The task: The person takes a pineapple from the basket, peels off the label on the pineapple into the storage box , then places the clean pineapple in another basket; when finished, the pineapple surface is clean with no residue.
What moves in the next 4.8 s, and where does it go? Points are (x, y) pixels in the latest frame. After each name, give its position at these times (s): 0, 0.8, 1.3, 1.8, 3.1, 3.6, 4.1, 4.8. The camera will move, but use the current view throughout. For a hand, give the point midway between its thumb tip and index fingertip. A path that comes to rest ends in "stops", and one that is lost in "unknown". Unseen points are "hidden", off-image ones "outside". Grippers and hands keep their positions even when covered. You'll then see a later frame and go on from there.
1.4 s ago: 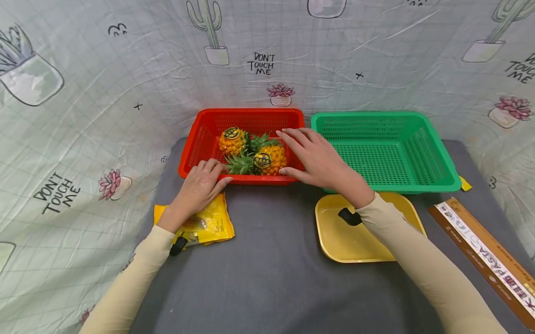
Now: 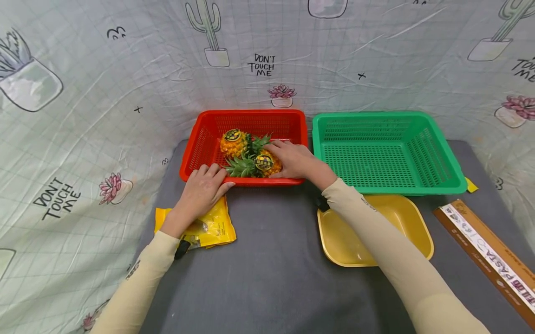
small pineapple with green crown: (261, 163) (260, 164) (261, 162) (261, 159) (270, 156) (270, 172) (271, 191) (272, 216)
round black and gold label sticker: (263, 162) (263, 162) (264, 158) (266, 155) (277, 153) (276, 168) (277, 187) (276, 212)
right hand: (264, 163) (263, 164) (266, 161) (268, 157) (279, 155) (278, 168) (279, 187) (278, 209)

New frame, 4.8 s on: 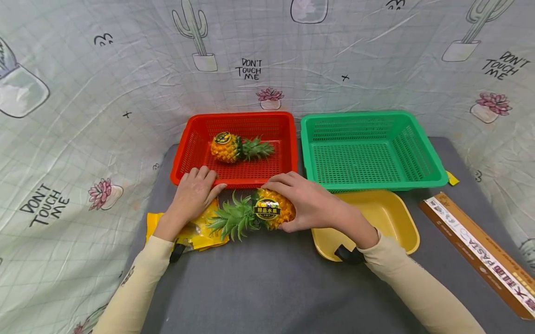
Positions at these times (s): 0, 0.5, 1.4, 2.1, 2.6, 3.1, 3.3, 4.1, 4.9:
small pineapple with green crown: (262, 212) (260, 224) (262, 233) stops
round black and gold label sticker: (267, 210) (266, 222) (267, 230) stops
left hand: (215, 187) (215, 188) (215, 188) (215, 188) (216, 187) (227, 182) (234, 188) (259, 225) (263, 233)
right hand: (270, 208) (267, 222) (268, 230) stops

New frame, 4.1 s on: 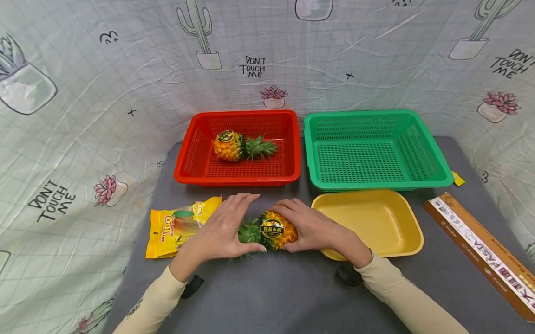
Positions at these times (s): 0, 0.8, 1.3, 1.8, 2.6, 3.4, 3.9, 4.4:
left hand: (261, 223) (266, 231) (266, 231) stops

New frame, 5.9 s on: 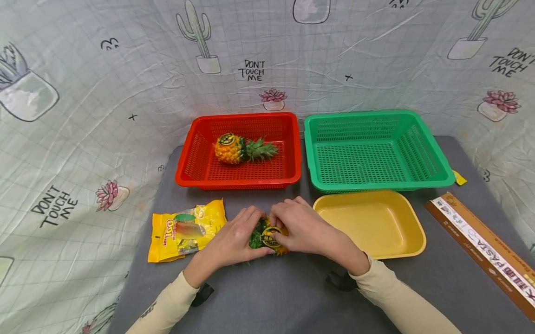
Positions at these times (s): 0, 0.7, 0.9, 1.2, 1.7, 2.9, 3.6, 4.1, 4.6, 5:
round black and gold label sticker: (271, 238) (271, 237) (273, 237) (276, 236) (291, 228) (333, 221) (339, 225) stops
right hand: (272, 232) (270, 231) (271, 231) (275, 231) (292, 221) (334, 215) (340, 218) (344, 218) (339, 212) (320, 211)

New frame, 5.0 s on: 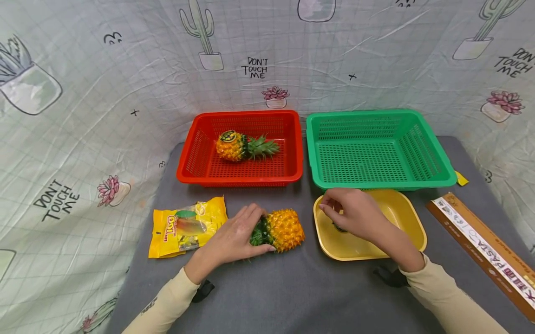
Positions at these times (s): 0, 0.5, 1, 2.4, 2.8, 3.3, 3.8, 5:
left hand: (269, 235) (269, 234) (268, 234) (269, 234) (269, 234) (266, 230) (257, 200) (246, 179)
right hand: (321, 209) (293, 214) (269, 224) (267, 235) stops

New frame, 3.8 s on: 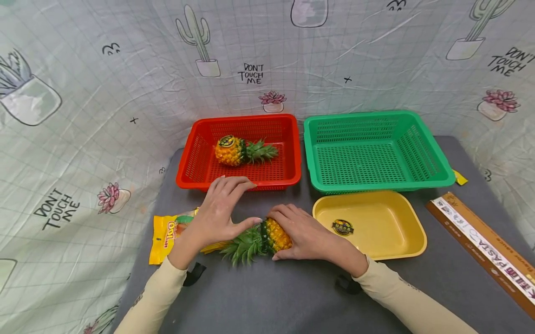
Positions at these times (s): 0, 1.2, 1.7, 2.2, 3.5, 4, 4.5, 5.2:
small pineapple with green crown: (267, 237) (268, 237) (268, 236) (268, 238) (271, 236) (280, 224) (306, 192) (332, 153)
left hand: (256, 204) (245, 183) stops
right hand: (267, 238) (267, 238) (267, 239) (269, 241) (273, 235) (284, 223) (309, 195) (337, 156)

